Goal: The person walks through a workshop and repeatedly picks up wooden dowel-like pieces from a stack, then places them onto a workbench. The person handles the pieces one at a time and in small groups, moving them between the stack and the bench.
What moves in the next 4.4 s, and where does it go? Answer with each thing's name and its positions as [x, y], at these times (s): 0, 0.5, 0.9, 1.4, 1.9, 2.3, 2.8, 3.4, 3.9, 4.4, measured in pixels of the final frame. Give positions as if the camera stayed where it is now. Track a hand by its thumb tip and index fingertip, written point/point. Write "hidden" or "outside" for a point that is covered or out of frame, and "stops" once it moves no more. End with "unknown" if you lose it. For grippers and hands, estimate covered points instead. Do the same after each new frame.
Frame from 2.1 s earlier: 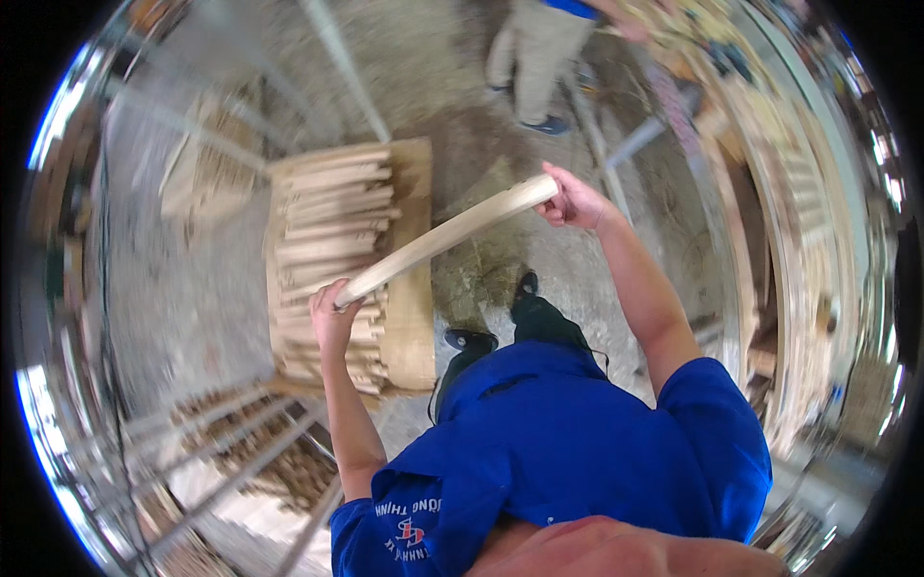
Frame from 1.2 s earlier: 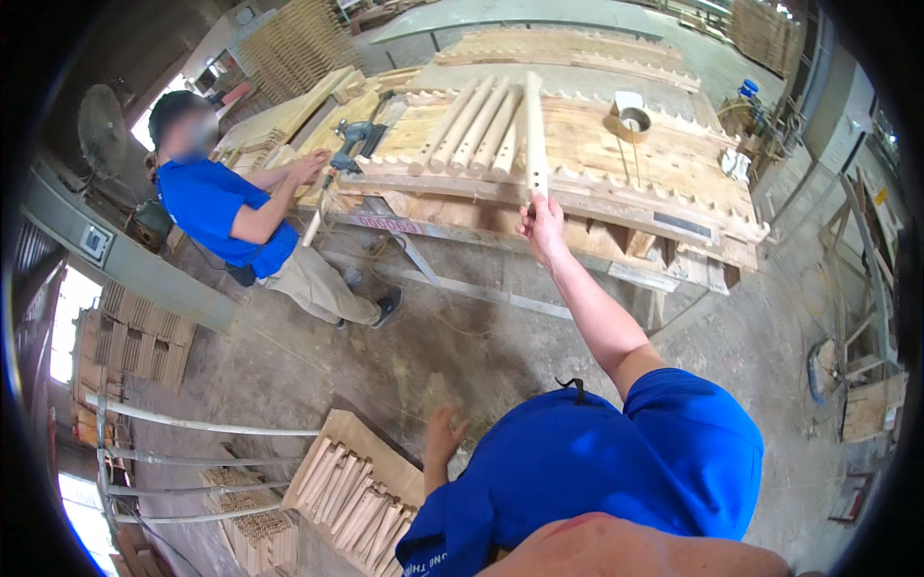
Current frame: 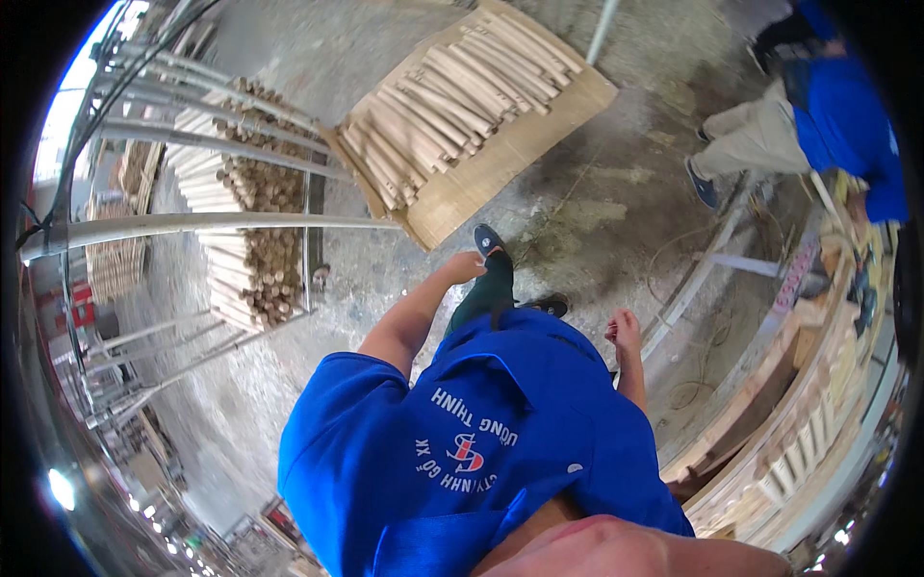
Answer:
curved wooden dowel with two holes: hidden hidden hidden [368, 167] [387, 164] [386, 156] [412, 188] [406, 181] [403, 151] [421, 135]
left hand: [489, 270]/[484, 262] [440, 239]/[436, 238] [422, 204]/[420, 207] [401, 193]/[388, 202] [423, 181]/[421, 193] [420, 160]/[418, 173] [458, 210]/[455, 216] [445, 208]/[436, 211] [432, 186]/[430, 185] [447, 171]/[449, 171]
right hand: [621, 308]/[616, 312] [575, 230]/[576, 234] [506, 221]/[508, 224] [532, 218]/[534, 224] [519, 205]/[519, 210] [514, 196]/[513, 199] [492, 135]/[495, 122] [470, 126]/[466, 136] [487, 137]/[498, 133] [489, 124]/[500, 128]

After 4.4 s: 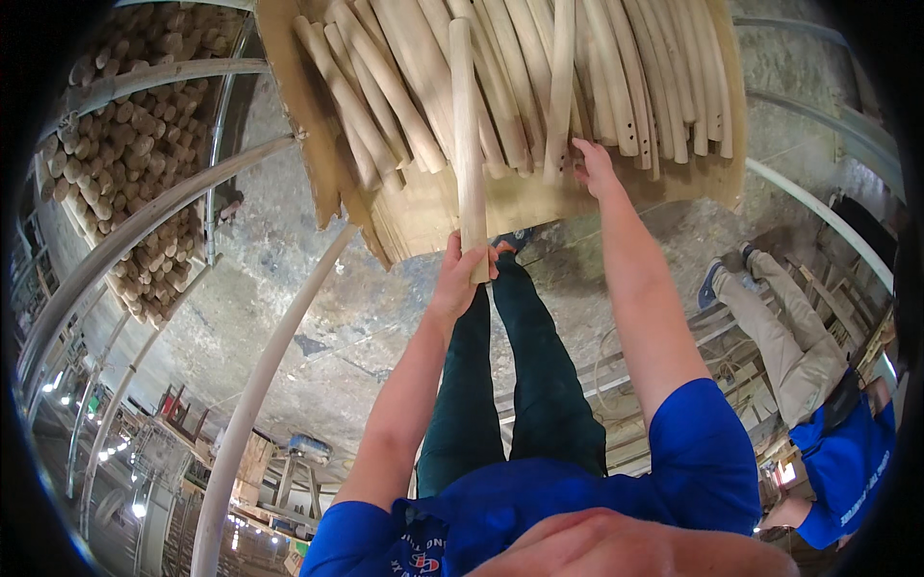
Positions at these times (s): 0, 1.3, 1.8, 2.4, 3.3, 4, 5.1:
curved wooden dowel with two holes: [468, 144] [474, 135] [458, 138] [501, 226] [672, 558] outside [582, 570]
darker curved wooden dowel: hidden [623, 123] [596, 111] [787, 329] [656, 561] outside [566, 567]
left hand: [483, 246]/[481, 223] [460, 204]/[488, 206] [440, 200]/[473, 206] [468, 353]/[474, 324] [609, 563]/[625, 542] [573, 567]/[584, 563] [575, 552]/[588, 555]
right hand: [575, 135]/[581, 140] [644, 213]/[669, 199] [599, 178]/[617, 149] [817, 383]/[820, 364] [653, 566]/[672, 550] outside/[589, 573] [561, 574]/[577, 568]

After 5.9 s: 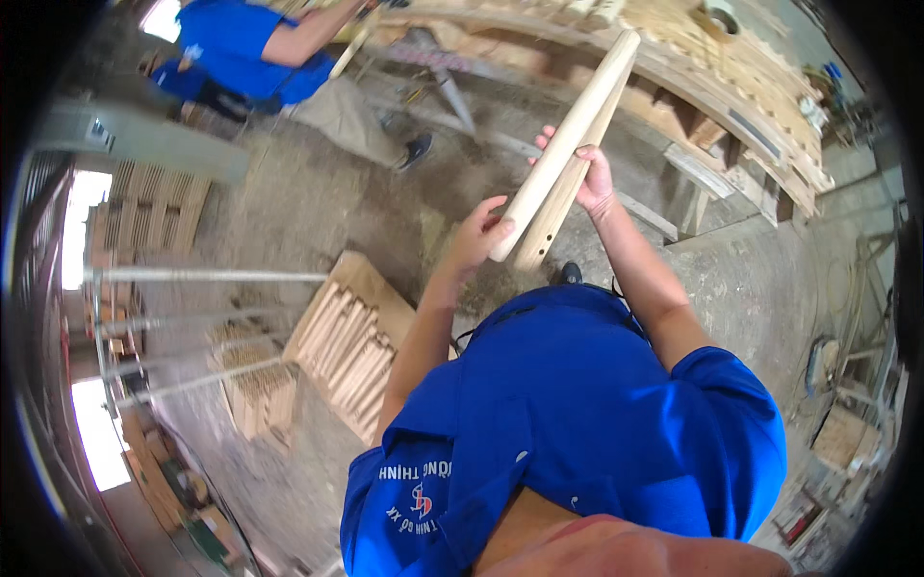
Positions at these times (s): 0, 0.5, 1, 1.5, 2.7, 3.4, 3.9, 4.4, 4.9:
curved wooden dowel with two holes: [566, 141] [441, 196] [420, 226] [433, 207] [395, 241] [420, 215] [410, 214] [420, 199] [442, 188]
darker curved wooden dowel: [575, 170] [467, 202] [447, 217] [462, 200] [438, 209] [457, 213] [449, 210] [447, 199] [459, 203]
left hand: [510, 225]/[504, 199] [443, 304]/[432, 280] [417, 323]/[429, 311] [438, 314]/[423, 293] [392, 305]/[423, 291] [395, 288]/[415, 266] [396, 293]/[421, 289] [411, 282]/[440, 289] [427, 276]/[456, 273]
right hand: [582, 155]/[551, 130] [462, 192]/[433, 177] [436, 204]/[412, 194] [451, 191]/[436, 186] [432, 170]/[414, 185] [452, 156]/[420, 177] [438, 160]/[427, 173] [430, 162]/[424, 176] [459, 157]/[416, 170]

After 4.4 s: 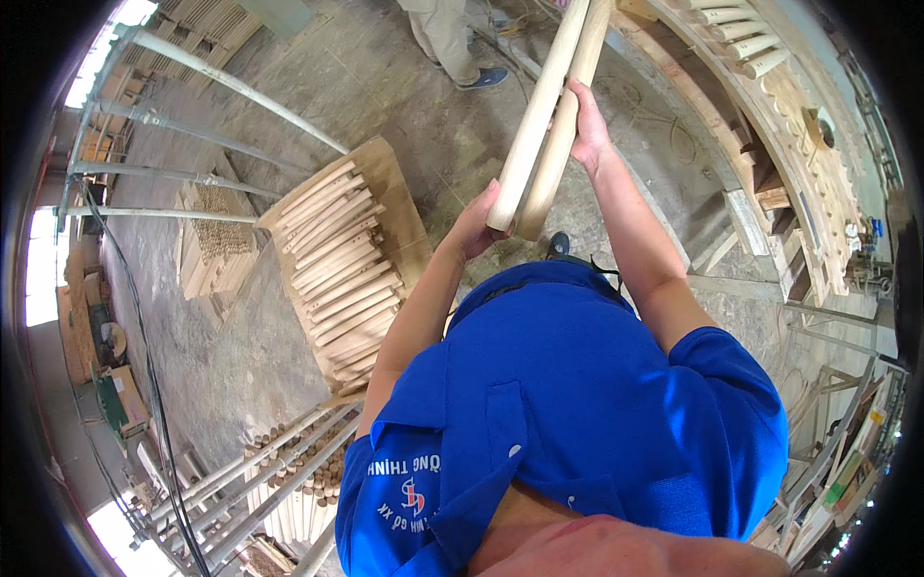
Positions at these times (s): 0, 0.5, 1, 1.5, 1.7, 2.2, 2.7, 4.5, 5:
curved wooden dowel with two holes: [541, 104] [562, 107] [540, 111] [428, 203] [387, 279] [401, 353] [399, 329] [426, 333] [422, 327]
darker curved wooden dowel: [566, 118] [583, 126] [560, 130] [480, 193] [451, 194] [386, 209] [348, 252] hidden hidden
left hand: [489, 177]/[514, 198] [506, 179]/[531, 192] [502, 188]/[525, 193] [446, 249]/[451, 256] [417, 301]/[426, 308] [414, 340]/[429, 340] [418, 317]/[431, 317] [456, 313]/[467, 316] [448, 301]/[458, 303]
right hand: [573, 77]/[551, 88] [609, 88]/[555, 77] [585, 91]/[533, 85] [466, 172]/[464, 181] [431, 189]/[434, 199] [402, 207]/[403, 208] [387, 223]/[374, 223] [376, 247]/[372, 240] [362, 216]/[355, 205]

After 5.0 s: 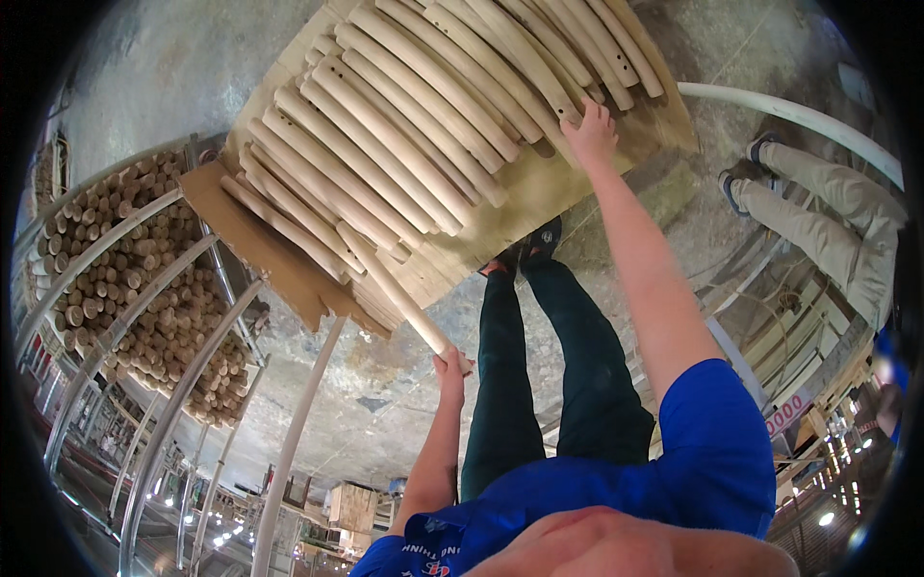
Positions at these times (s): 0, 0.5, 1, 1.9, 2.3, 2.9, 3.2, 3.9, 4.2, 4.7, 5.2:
curved wooden dowel with two holes: [397, 294] [394, 289] [395, 290] [401, 284] [398, 285] [403, 281] [403, 288] [405, 295] [402, 262] [301, 503] outside
curved wooden dowel with two holes: hidden hidden hidden hidden hidden hidden [605, 46] [567, 53] [569, 35] [532, 423] outside
curved wooden dowel with two holes: [520, 50] [436, 91] [422, 120] [422, 120] [422, 120] [422, 120] [422, 120] [422, 120] [422, 120] hidden hidden
curved wooden dowel with two holes: hidden hidden [590, 28] [496, 73] [496, 73] [496, 73] [496, 73] [496, 73] hidden hidden hidden
curved wooden dowel with two holes: hidden hidden hidden [607, 29] [628, 32] [587, 32] [587, 32] [587, 32] hidden hidden hidden
left hand: [454, 340]/[454, 345] [456, 339]/[455, 344] [459, 335]/[457, 340] [463, 327]/[462, 332] [463, 328]/[462, 331] [464, 326]/[463, 329] [465, 328]/[464, 330] [439, 337]/[448, 340] [451, 348]/[460, 340] [434, 506]/[452, 469] outside/[418, 558]
right hand: [565, 121]/[584, 101] [507, 171]/[521, 159] [608, 83]/[625, 66] [607, 97]/[629, 85] [626, 93]/[611, 101] [609, 102]/[614, 101] [610, 90]/[627, 86] [598, 98]/[573, 109] [620, 126]/[593, 141] [577, 483]/[537, 453] outside/[498, 574]

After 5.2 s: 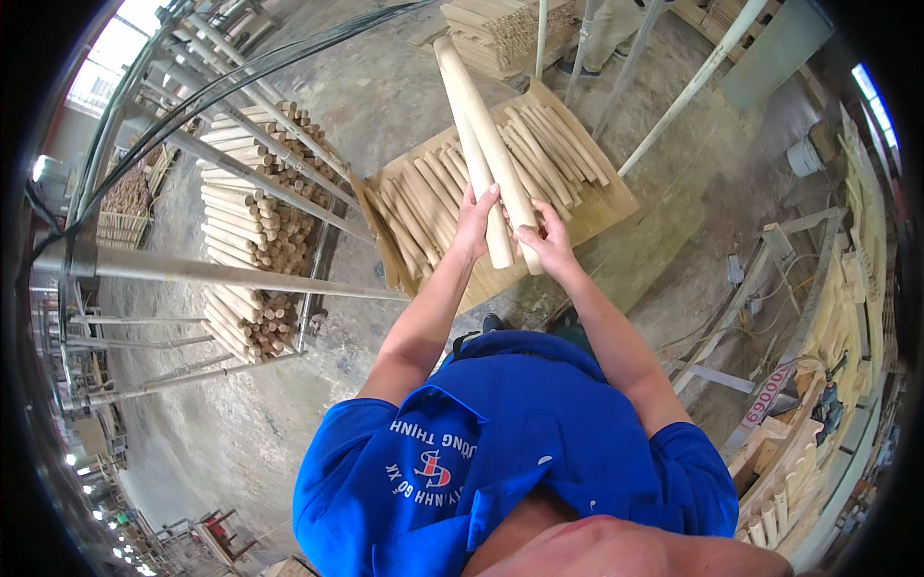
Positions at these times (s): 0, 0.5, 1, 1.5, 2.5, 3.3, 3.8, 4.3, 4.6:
curved wooden dowel with two holes: [475, 159] [506, 200] [542, 228] [522, 229] [689, 314] outside outside stops
curved wooden dowel with two holes: [491, 147] [528, 185] [557, 203] [557, 196] [699, 343] outside stops
left hand: [494, 188]/[492, 179] [503, 216]/[533, 222] [527, 237]/[547, 227] [494, 216]/[530, 195] [678, 353]/[682, 363] [663, 576]/[670, 575] [751, 520]/[749, 522] [767, 527]/[772, 510] [764, 532]/[770, 512]
right hand: [517, 230]/[521, 202] [576, 253]/[556, 258] [606, 272]/[576, 277] [609, 258]/[587, 279] [603, 412]/[608, 382] outside outside/[655, 574] [664, 513]/[661, 500] [644, 511]/[639, 499]

